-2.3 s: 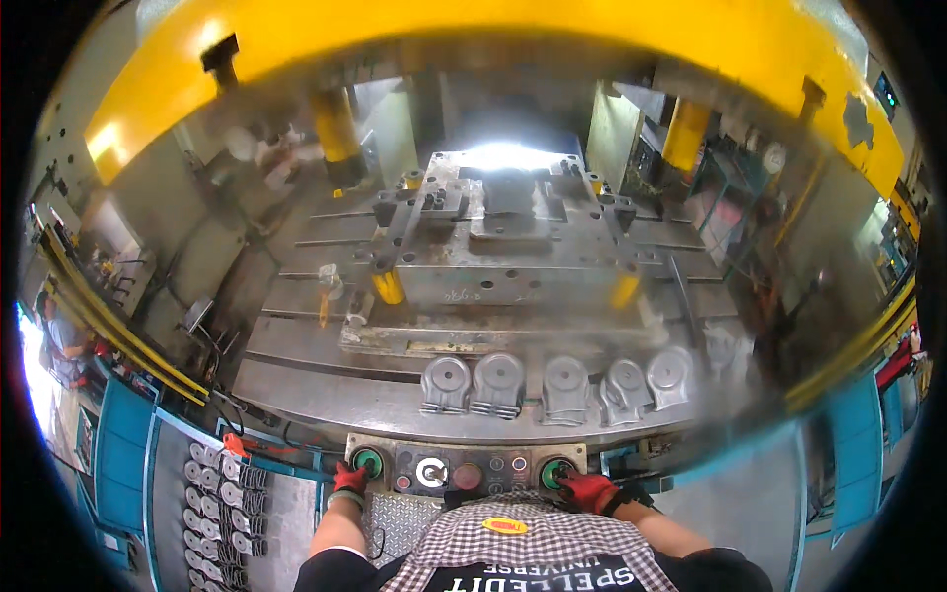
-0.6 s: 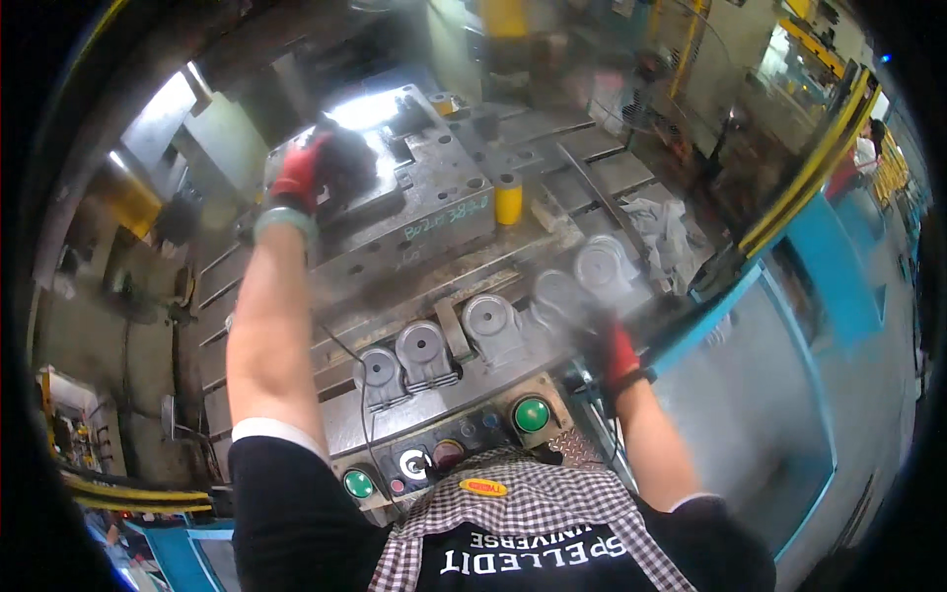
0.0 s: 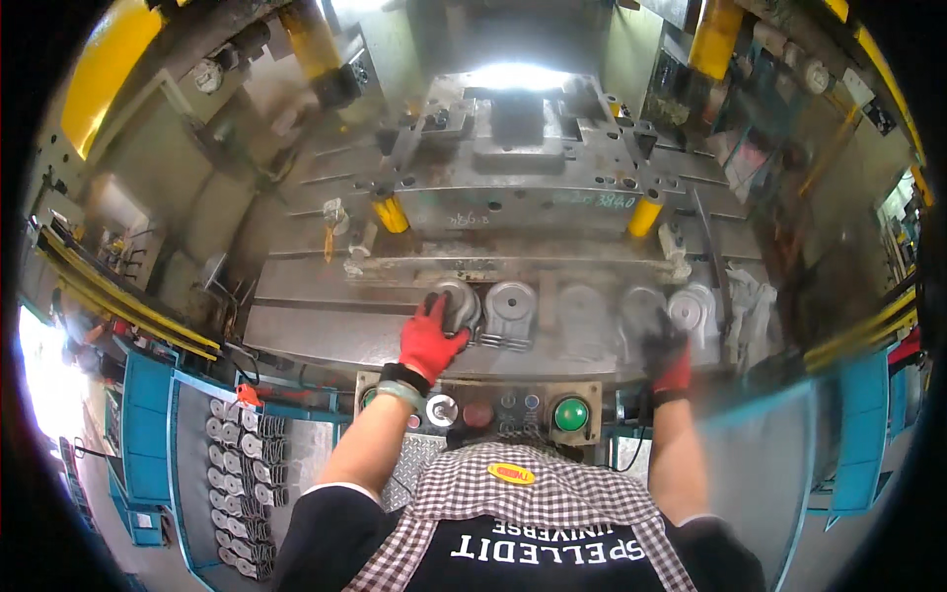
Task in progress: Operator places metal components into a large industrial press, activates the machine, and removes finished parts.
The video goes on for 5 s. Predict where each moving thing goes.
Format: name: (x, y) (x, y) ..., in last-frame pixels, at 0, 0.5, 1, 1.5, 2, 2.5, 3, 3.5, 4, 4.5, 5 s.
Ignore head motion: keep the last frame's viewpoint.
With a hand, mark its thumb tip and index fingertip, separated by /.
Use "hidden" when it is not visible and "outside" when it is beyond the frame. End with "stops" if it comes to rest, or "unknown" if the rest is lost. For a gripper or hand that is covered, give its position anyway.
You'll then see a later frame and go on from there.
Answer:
round-headed steel bracket: (644, 318) (590, 184) (519, 112) (520, 118) (520, 118) (520, 116) (521, 114) (521, 112) (435, 166) (399, 322) (406, 318)
round-headed steel bracket: hidden hidden hidden (639, 334) (639, 334) (639, 334) (639, 334) (639, 334) (639, 334) (636, 280) (522, 110)
left hand: (465, 332)/(442, 294) (472, 343)/(454, 307) (385, 354)/(371, 335) (385, 416)/(376, 403) (393, 425)/(377, 400) (390, 424)/(376, 400) (408, 365)/(396, 360) (552, 130)/(515, 95) (407, 164)/(428, 160) (415, 347)/(396, 315) (394, 352)/(375, 322)
right hand: (691, 325)/(661, 310) (660, 236)/(621, 205) (552, 97)/(529, 85) (563, 405)/(565, 394) (563, 436)/(567, 419) (561, 435)/(566, 418) (563, 435)/(567, 418) (619, 409)/(622, 401) (670, 355)/(643, 340) (663, 319)/(641, 302) (562, 96)/(532, 84)

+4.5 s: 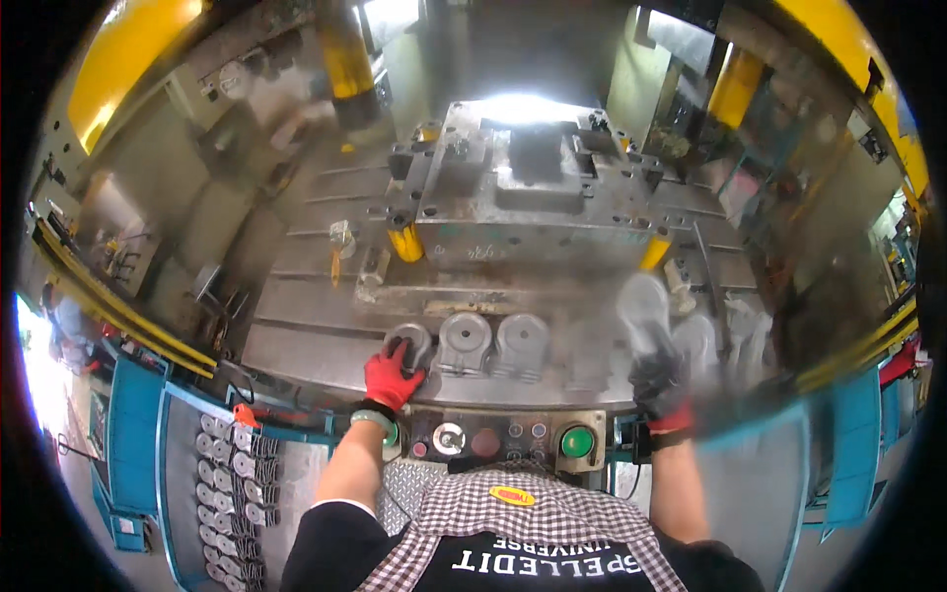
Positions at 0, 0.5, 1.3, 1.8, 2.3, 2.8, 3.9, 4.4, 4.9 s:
round-headed steel bracket: (647, 314) (543, 143) (538, 149) (538, 149) (538, 149) (538, 149) (373, 297) (414, 334) (415, 337)
round-headed steel bracket: (697, 340) (697, 340) (697, 340) (697, 340) (697, 340) (697, 340) (694, 348) (682, 345) (652, 266)
left hand: (423, 374)/(405, 341) (403, 379)/(384, 348) (413, 449)/(393, 426) (410, 449)/(389, 424) (409, 447)/(388, 424) (497, 266)/(488, 261) (355, 317)/(361, 301) (431, 369)/(414, 335) (388, 362)/(377, 342)
right hand: (673, 352)/(651, 335) (585, 132)/(557, 118) (569, 466)/(573, 445) (566, 464)/(572, 445) (567, 463)/(573, 445) (571, 460)/(574, 447) (704, 367)/(690, 363) (702, 368)/(691, 351) (702, 314)/(663, 290)

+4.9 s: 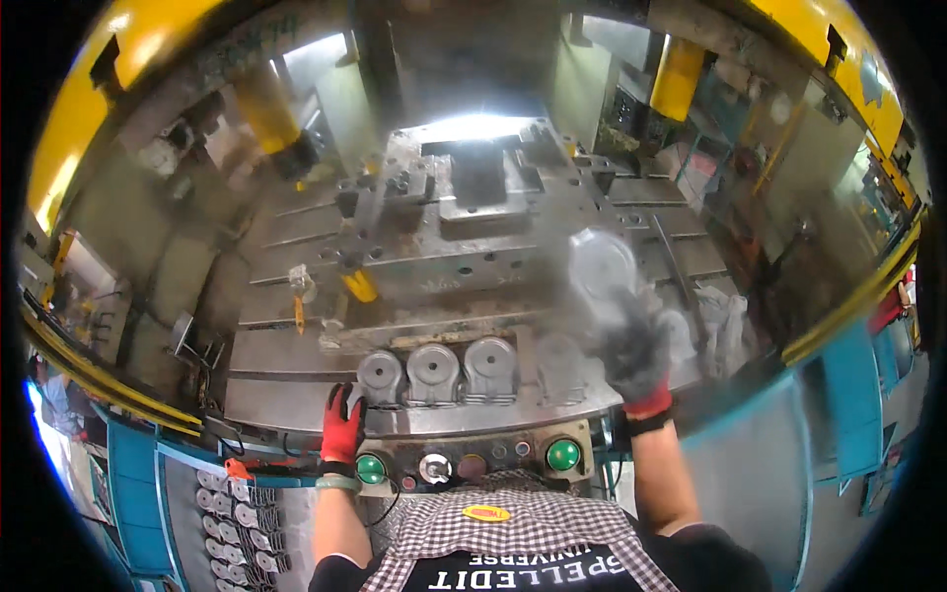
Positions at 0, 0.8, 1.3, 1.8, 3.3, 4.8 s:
round-headed steel bracket: (605, 275) (477, 172) stops
grey cloth rag: (722, 326) (722, 326) (722, 326) (728, 322) (487, 309) (409, 258)
left hand: (362, 403)/(349, 386) (328, 430)/(317, 412) (337, 416)/(325, 394) (371, 423)/(362, 396) (431, 372)/(441, 352) (381, 258)/(393, 238)
right hand: (664, 315)/(621, 296) (549, 186)/(499, 190) (711, 349)/(725, 337) (755, 346)/(746, 341) (608, 212)/(598, 181) (467, 95)/(463, 83)

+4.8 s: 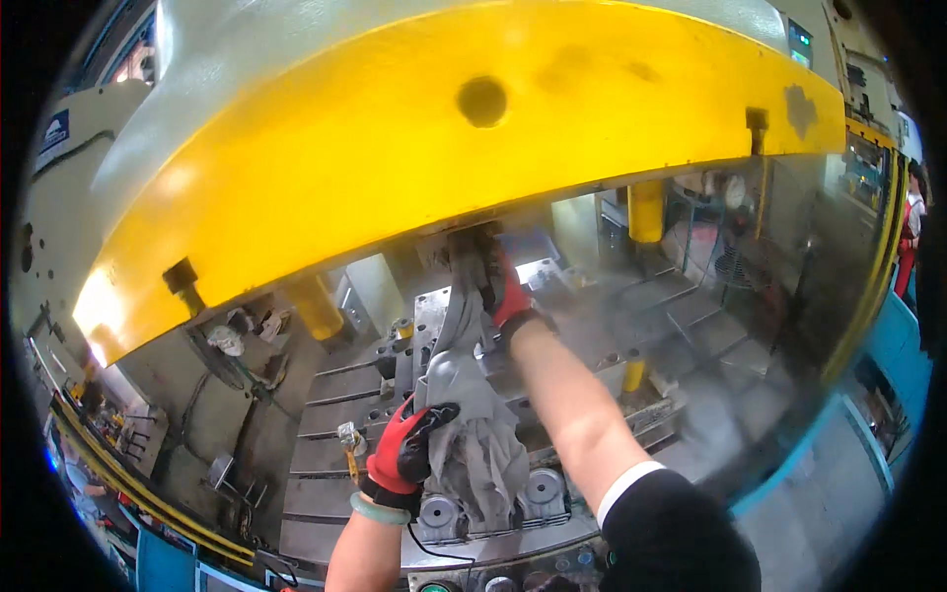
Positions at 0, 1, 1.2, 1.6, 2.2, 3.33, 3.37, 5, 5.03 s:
grey cloth rag: (471, 407) (514, 397) (649, 421) (761, 487) (778, 401) (769, 398) stops
left hand: (449, 413)/(456, 394) (470, 416)/(470, 389) (614, 431)/(609, 393) (741, 486)/(754, 459) (457, 528)/(456, 511) (443, 586)/(409, 582) (443, 586)/(409, 582) (546, 320)/(505, 293) (547, 319)/(507, 292)
right hand: (500, 252)/(494, 238) (612, 282)/(562, 266) (687, 352)/(651, 333) (756, 473)/(774, 433) (778, 398)/(783, 381) (628, 550)/(659, 513) (628, 550)/(659, 512) (728, 481)/(728, 472) (742, 469)/(738, 462)

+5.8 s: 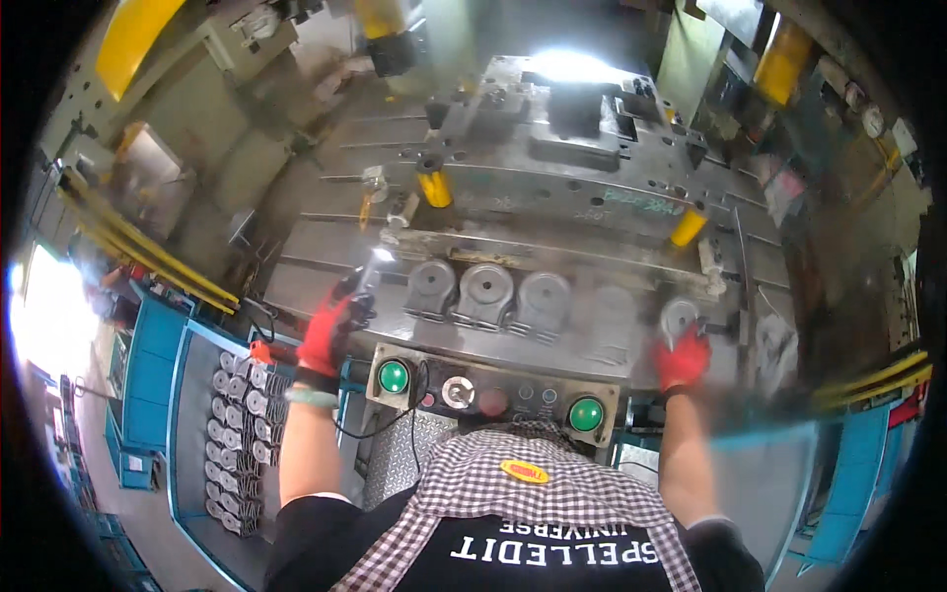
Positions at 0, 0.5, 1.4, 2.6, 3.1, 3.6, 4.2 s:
round-headed steel bracket: (367, 277) (429, 278) stops
round-headed steel bracket: (681, 324) (662, 326) (680, 277) (578, 113) stops
left hand: (354, 298)/(360, 278) (446, 311)/(432, 272) (358, 335)/(358, 325) (409, 398)/(391, 374) (415, 393)/(396, 370) (413, 391)/(397, 368) (481, 321)/(470, 316)
right hand: (660, 343)/(699, 321) (682, 360)/(673, 355) (715, 325)/(695, 297) (578, 426)/(587, 410) (574, 436)/(585, 416) unknown

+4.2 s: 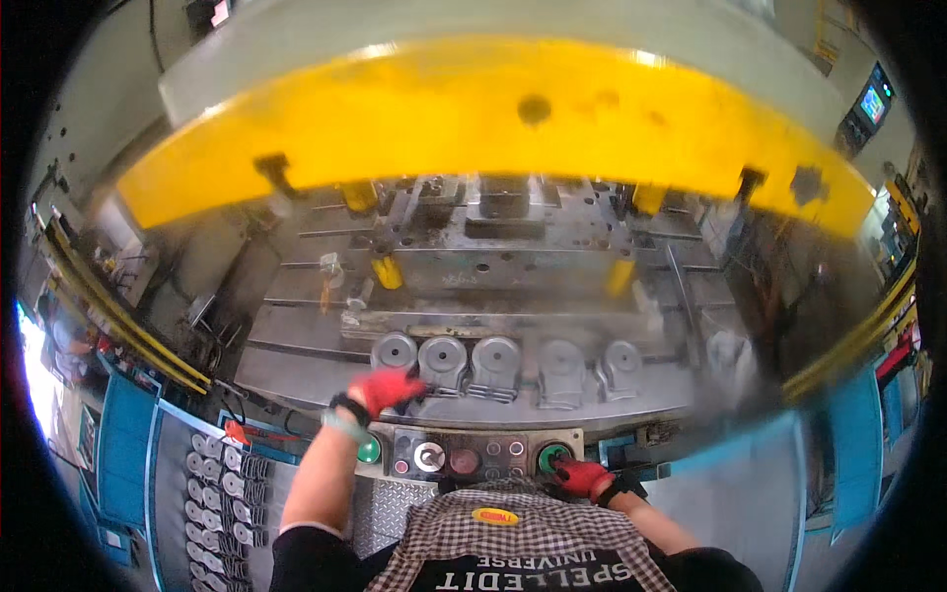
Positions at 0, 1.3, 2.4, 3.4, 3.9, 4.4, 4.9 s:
round-headed steel bracket: (505, 194) (482, 356) stops
round-headed steel bracket: (620, 367) (621, 367) (505, 180) (492, 184) (492, 184) (492, 184) hidden
left hand: (432, 389)/(422, 387) (489, 378)/(467, 344) (380, 387)/(364, 364) (340, 444)/(329, 434) (382, 473)/(360, 454) stops
right hand: (555, 477)/(553, 462) (667, 377)/(639, 366) (515, 167)/(504, 152) (551, 232)/(512, 231) (542, 488)/(549, 465) stops

